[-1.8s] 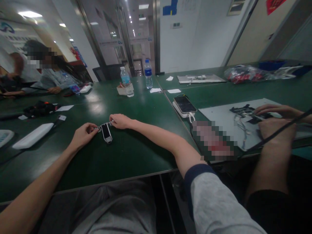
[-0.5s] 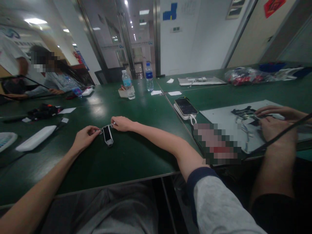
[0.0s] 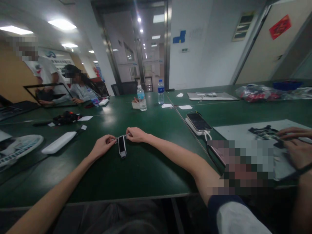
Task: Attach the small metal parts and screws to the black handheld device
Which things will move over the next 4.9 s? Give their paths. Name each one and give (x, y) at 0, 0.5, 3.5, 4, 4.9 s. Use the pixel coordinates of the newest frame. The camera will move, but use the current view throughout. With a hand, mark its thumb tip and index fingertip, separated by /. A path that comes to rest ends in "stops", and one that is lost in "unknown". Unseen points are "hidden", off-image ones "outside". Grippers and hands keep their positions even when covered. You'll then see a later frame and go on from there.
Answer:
small metal hinge plate: (116, 140) (116, 141) hidden hidden (156, 113)
left hand: (116, 140)/(115, 139) (116, 141)/(117, 141) (107, 145)/(110, 144) stops
right hand: (127, 136)/(127, 134) (128, 137)/(128, 136) (156, 112)/(157, 112) (157, 111)/(157, 111) (156, 114)/(158, 110)

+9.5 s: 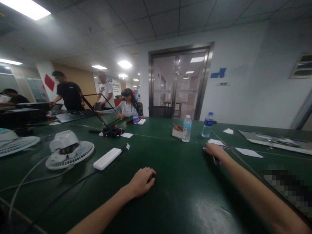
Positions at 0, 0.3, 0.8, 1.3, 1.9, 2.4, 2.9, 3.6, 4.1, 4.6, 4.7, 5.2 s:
black handheld device with silver edges: (215, 159) (215, 158) (215, 158) (213, 157) (212, 155) stops
right hand: (206, 149)/(207, 148) (207, 149)/(207, 147) (209, 148)/(220, 152) (208, 147)/(216, 149) (217, 149)/(215, 149) (215, 150)/(215, 148) (219, 150)/(218, 148) (196, 142)/(194, 142) (208, 148)/(214, 148) (211, 154)/(212, 154) (212, 155)/(213, 154) (210, 155)/(212, 155)

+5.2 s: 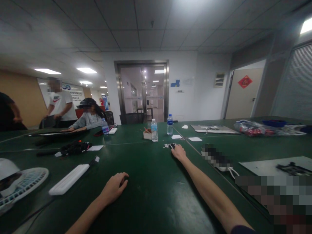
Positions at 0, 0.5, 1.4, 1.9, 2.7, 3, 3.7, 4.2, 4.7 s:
black handheld device with silver edges: (173, 148) (172, 148) (172, 148) (172, 146) (173, 148) (172, 148) (174, 146) (169, 147) (157, 175)
right hand: (173, 149)/(175, 149) (173, 149)/(174, 148) (172, 149)/(174, 148) (173, 149)/(174, 146) (173, 148)/(176, 148) (172, 148)/(176, 148) (175, 144)/(178, 148) (169, 147)/(172, 149) (158, 173)/(164, 175)

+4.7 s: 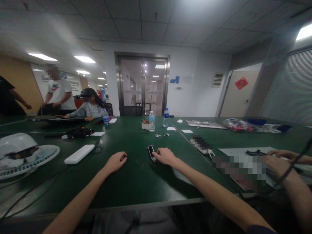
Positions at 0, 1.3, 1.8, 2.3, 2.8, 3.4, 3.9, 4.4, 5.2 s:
black handheld device with silver edges: (152, 153) (153, 154) (153, 154) (153, 154) (152, 160) (151, 159) stops
small metal hinge plate: (157, 136) (154, 136) (153, 138) (152, 140) (151, 144) (151, 145) (158, 145) (157, 143) hidden
left hand: (127, 157)/(127, 156) (146, 148)/(146, 144) (147, 150)/(150, 149) (148, 151)/(152, 145) (149, 151)/(153, 150) (148, 151)/(152, 150) (145, 153)/(149, 152) stops
right hand: (153, 152)/(157, 154) (153, 132)/(153, 132) (148, 140)/(147, 138) (148, 140)/(148, 139) (150, 133)/(151, 133) (147, 143)/(146, 142) (159, 140)/(158, 140) (159, 143)/(158, 144) (165, 142)/(164, 139)

